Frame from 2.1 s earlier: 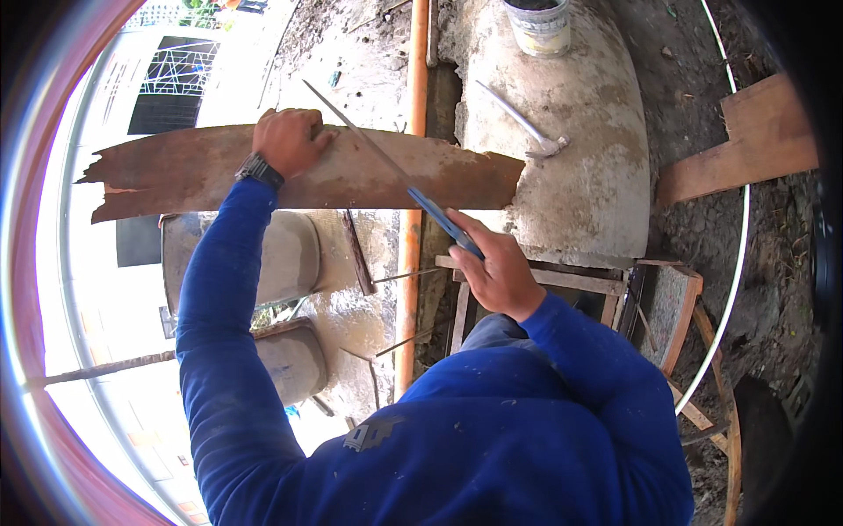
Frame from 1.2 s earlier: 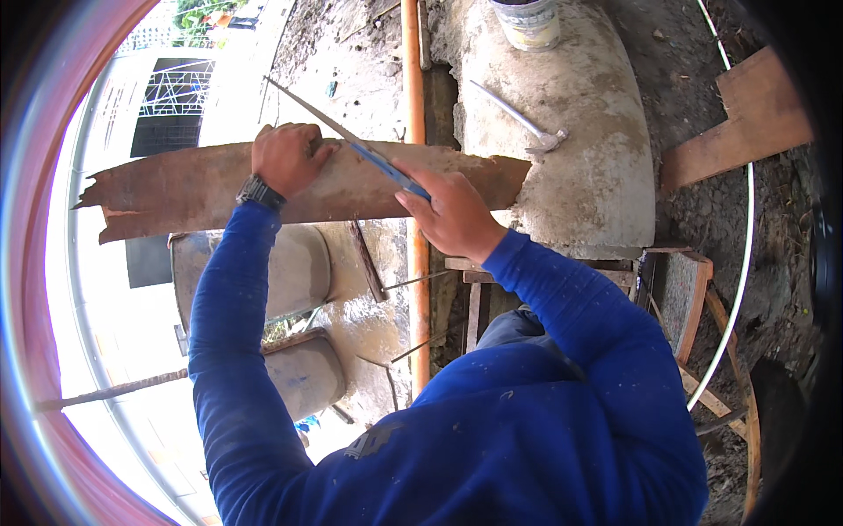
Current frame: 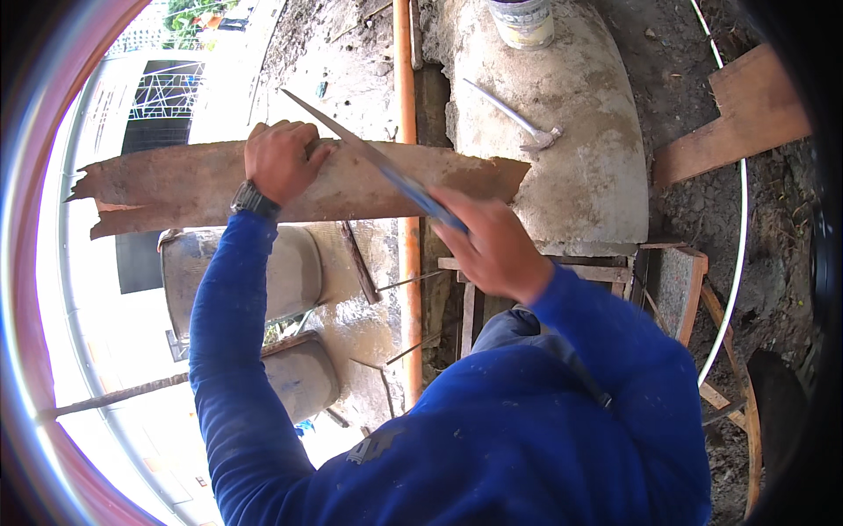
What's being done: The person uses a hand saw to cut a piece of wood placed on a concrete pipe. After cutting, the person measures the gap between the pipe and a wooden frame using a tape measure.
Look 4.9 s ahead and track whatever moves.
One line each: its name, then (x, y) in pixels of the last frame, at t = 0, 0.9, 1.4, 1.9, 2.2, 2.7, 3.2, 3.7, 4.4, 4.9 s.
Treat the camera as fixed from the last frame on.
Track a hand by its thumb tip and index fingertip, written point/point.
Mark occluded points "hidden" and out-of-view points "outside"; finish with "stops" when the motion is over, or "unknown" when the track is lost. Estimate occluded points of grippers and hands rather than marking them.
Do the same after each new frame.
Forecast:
long brown plywood plank with jagged ends: (306, 187) (299, 180) (300, 187) (303, 187) (307, 180) (286, 169) (295, 160) (300, 150) (299, 177) (291, 171)
hand saw with blue handle: (378, 160) (360, 138) (357, 153) (432, 207) (383, 153) (388, 137) (428, 152) (465, 179) (411, 147) (461, 204)
left hand: (327, 148)/(309, 146) (330, 138)/(312, 133) (333, 163)/(308, 150) (331, 162)/(306, 151) (333, 156)/(308, 144) (343, 144)/(320, 130) (343, 135)/(320, 125) (349, 132)/(329, 122) (358, 144)/(344, 145) (359, 139)/(346, 141)
right hand: (443, 234)/(439, 197) (416, 198)/(413, 163) (420, 215)/(415, 179) (510, 293)/(503, 252) (443, 215)/(438, 181) (444, 202)/(443, 170) (491, 230)/(486, 191) (526, 251)/(523, 214) (456, 214)/(456, 181) (532, 288)/(525, 246)

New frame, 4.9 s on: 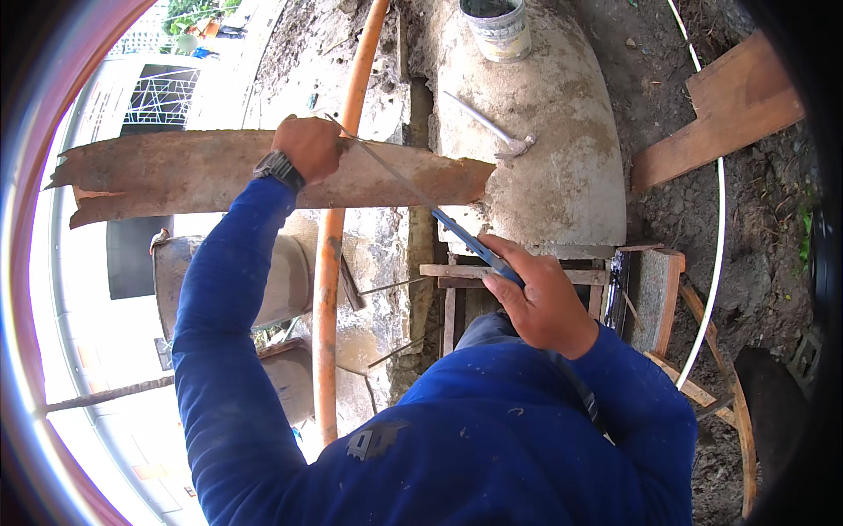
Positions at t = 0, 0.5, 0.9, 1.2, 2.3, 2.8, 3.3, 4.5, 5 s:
long brown plywood plank with jagged ends: (279, 174) (274, 174) (252, 171) (266, 178) (278, 166) (267, 175) (277, 150) (246, 154) (273, 149)
hand saw with blue handle: (424, 200) (406, 188) (372, 145) (414, 206) (413, 180) (390, 147) (397, 156) (411, 163) (431, 184)
left hand: (341, 146)/(329, 148) (336, 153)/(326, 154) (348, 154)/(334, 156) (335, 160)/(321, 161) (332, 143)/(322, 143) (356, 148)/(344, 146) (352, 139)/(341, 134) (354, 146)/(343, 140) (345, 142)/(333, 136)
right hand: (490, 275)/(485, 238) (463, 259)/(460, 223) (420, 205)/(419, 178) (476, 281)/(473, 242) (469, 242)/(466, 211) (435, 198)/(436, 174) (443, 226)/(446, 191) (452, 209)/(451, 179) (489, 250)/(485, 216)

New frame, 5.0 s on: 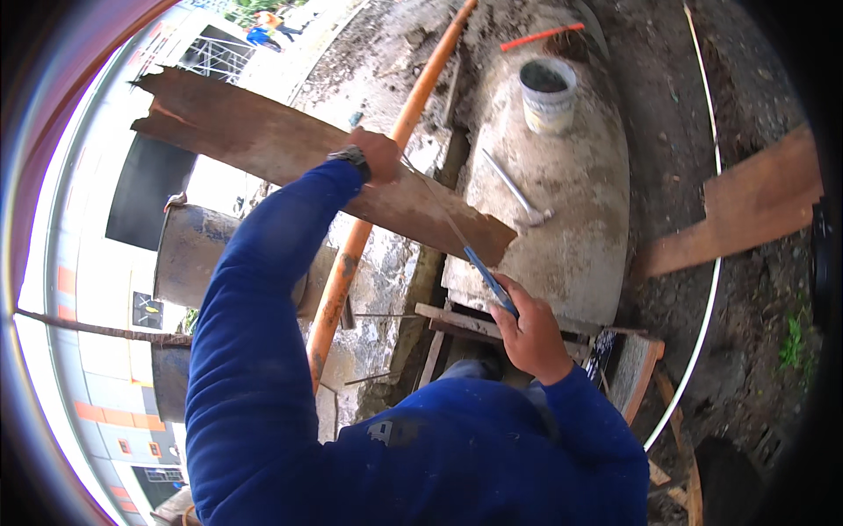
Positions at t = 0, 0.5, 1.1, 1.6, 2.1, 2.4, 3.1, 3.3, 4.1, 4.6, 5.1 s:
long brown plywood plank with jagged ends: (323, 160) (350, 169) (351, 156) (325, 150) (308, 150) (308, 188) (279, 262) (286, 283) (289, 299) (293, 286) (289, 291)
hand saw with blue handle: (460, 237) (454, 224) (452, 203) (452, 206) (455, 222) (462, 263) (456, 261) (435, 266) (423, 287) (431, 284) (404, 306)
left hand: (389, 175)/(379, 166) (392, 177)/(381, 163) (405, 166)/(392, 157) (407, 156)/(400, 152) (403, 166)/(395, 166) (389, 198)/(387, 197) (376, 246)/(376, 239) (370, 262)/(370, 252) (369, 269)/(370, 261) (367, 264)/(369, 257) (346, 269)/(346, 271)
right hand: (494, 304)/(497, 275) (481, 296)/(488, 266) (475, 270)/(482, 244) (475, 258)/(483, 233) (490, 282)/(496, 255) (498, 315)/(499, 284) (496, 293)/(495, 258) (469, 301)/(468, 266) (440, 311)/(433, 283) (453, 316)/(443, 289) (450, 359)/(446, 325)

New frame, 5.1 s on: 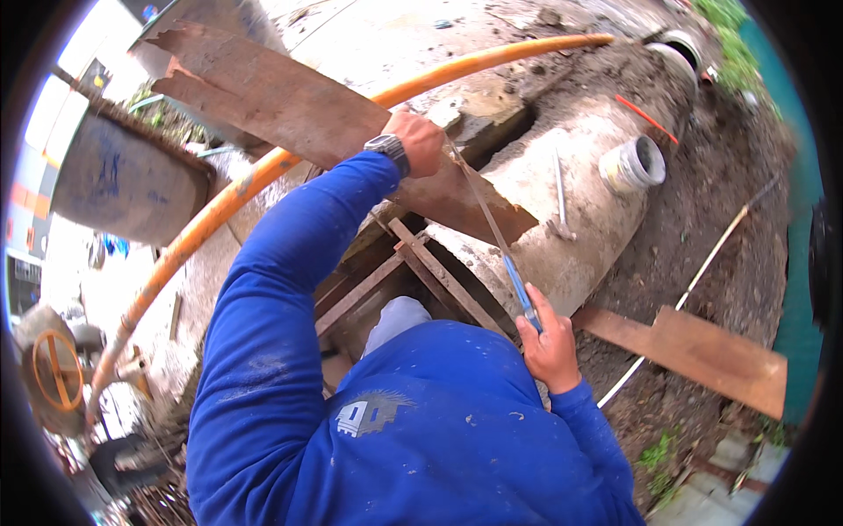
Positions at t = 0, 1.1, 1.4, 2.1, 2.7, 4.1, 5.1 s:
long brown plywood plank with jagged ends: (336, 125) (464, 66) (450, 62) (490, 76) (519, 58) (502, 66) (537, 65)
hand saw with blue handle: (498, 237) (559, 190) (563, 236) (578, 252) (597, 196) (584, 287) (596, 219)
left hand: (425, 151)/(420, 152) (523, 134)/(515, 131) (509, 119)/(503, 112) (527, 121)/(524, 114) (550, 135)/(546, 126) (532, 137)/(532, 126) (562, 147)/(558, 137)
right hand: (519, 313)/(528, 281) (551, 247)/(561, 228) (553, 317)/(565, 288) (576, 321)/(584, 296) (588, 256)/(589, 240) (581, 368)/(589, 344) (583, 266)/(585, 253)

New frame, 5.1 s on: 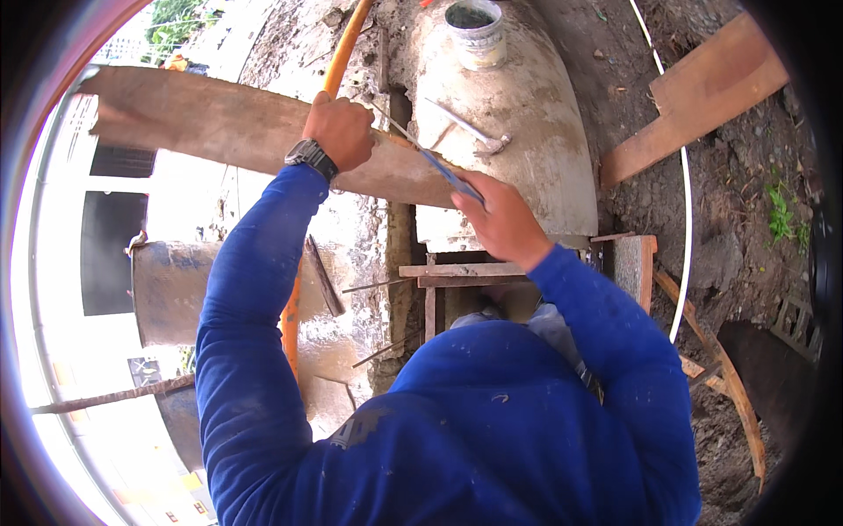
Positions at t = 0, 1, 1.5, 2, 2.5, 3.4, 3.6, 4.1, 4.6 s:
long brown plywood plank with jagged ends: (274, 134) (286, 149) (275, 144) (285, 156) (286, 132) (308, 151) (304, 151) (276, 161) (295, 107)
hand saw with blue handle: (424, 153) (464, 204) (415, 145) (410, 154) (422, 140) (416, 156) (421, 159) (421, 164) (446, 141)
left hand: (363, 136)/(352, 134) (355, 144)/(344, 141) (363, 144)/(353, 133) (365, 148)/(355, 149) (378, 141)/(368, 141) (369, 148)/(355, 143) (375, 147)/(357, 142) (373, 148)/(358, 144) (410, 133)/(397, 130)
right hand: (458, 197)/(460, 178) (515, 263)/(512, 232) (450, 191)/(452, 171) (449, 206)/(450, 187) (462, 197)/(459, 177) (453, 199)/(455, 180) (459, 209)/(460, 187) (469, 218)/(467, 199) (481, 183)/(481, 169)

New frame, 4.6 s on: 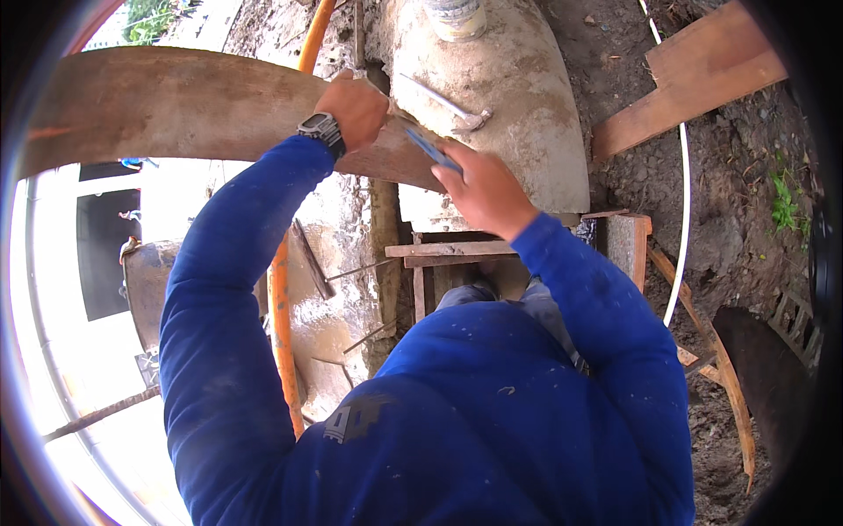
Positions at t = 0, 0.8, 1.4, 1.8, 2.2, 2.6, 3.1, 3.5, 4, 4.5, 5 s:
long brown plywood plank with jagged ends: (250, 112) (245, 149) (259, 271) (314, 321) (344, 349) (378, 360) (390, 345) (395, 351) (395, 347) (413, 332) (429, 279)
hand saw with blue handle: (408, 131) (452, 146) (418, 95) (446, 88) (432, 99) stops
thin wood sliver: hidden hidden (293, 273) (293, 273) (293, 273) (355, 310) hidden hidden hidden (379, 285) (292, 183)
left hand: (374, 122)/(361, 120) (352, 156)/(348, 154) (361, 218)/(360, 218) (349, 275)/(347, 275) (367, 296)/(364, 295) (407, 289)/(410, 287) (439, 248)/(436, 243) (430, 277)/(421, 269) (431, 277)/(413, 268) (435, 297)/(434, 295) (413, 285)/(412, 284)
right hand: (446, 178)/(448, 160) (481, 183)/(486, 165) (451, 114)/(442, 99) (478, 126)/(466, 108) (356, 190)/(351, 184) (391, 277)/(396, 272) (423, 271)/(438, 260) (422, 282)/(431, 268) (430, 260)/(439, 250) (404, 248)/(417, 249) (378, 100)/(397, 128)

